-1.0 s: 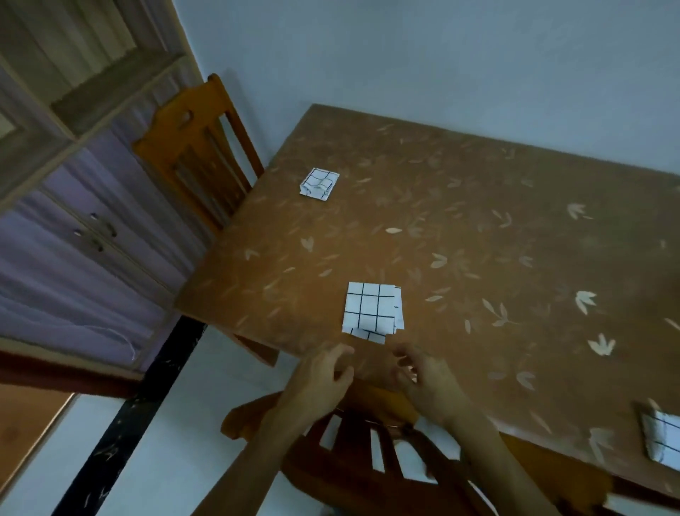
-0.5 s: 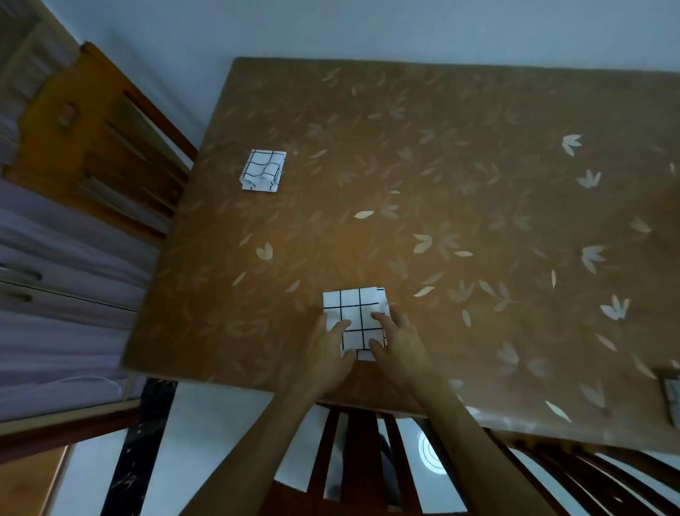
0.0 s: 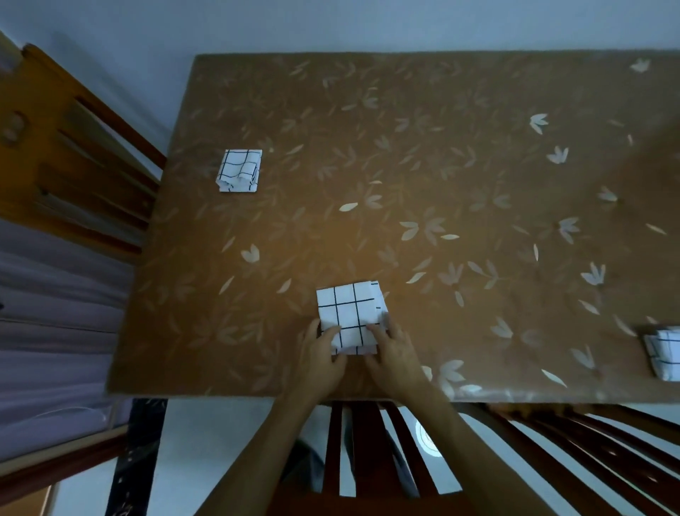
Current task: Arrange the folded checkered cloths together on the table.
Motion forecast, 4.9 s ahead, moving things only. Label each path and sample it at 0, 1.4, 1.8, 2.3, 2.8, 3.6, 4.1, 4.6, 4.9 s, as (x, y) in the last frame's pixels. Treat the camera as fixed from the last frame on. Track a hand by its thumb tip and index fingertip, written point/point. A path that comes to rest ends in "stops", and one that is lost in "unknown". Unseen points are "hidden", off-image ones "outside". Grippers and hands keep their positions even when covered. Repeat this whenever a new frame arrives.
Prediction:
folded white checkered cloth: (352, 317) (370, 349) (370, 353) (394, 350) (394, 350) (394, 350) (394, 350) (394, 350) hidden
small folded white checkered cloth: (240, 170) (240, 170) (240, 170) (240, 170) (240, 170) (240, 170) (238, 169) (199, 180) (184, 174)
left hand: (340, 352)/(339, 327) (350, 362)/(353, 335) (351, 370)/(354, 356) (270, 369)/(278, 352) (78, 365)/(90, 348) (183, 231)/(180, 207) (206, 201)/(196, 179) (186, 188)/(182, 171) (183, 188)/(183, 178)
right hand: (369, 352)/(369, 323) (382, 378)/(381, 339) (384, 386)/(376, 358) (313, 388)/(323, 358) (159, 368)/(170, 323) (219, 233)/(226, 212) (228, 181)/(234, 164) (192, 199)/(194, 193) (187, 175)/(189, 164)

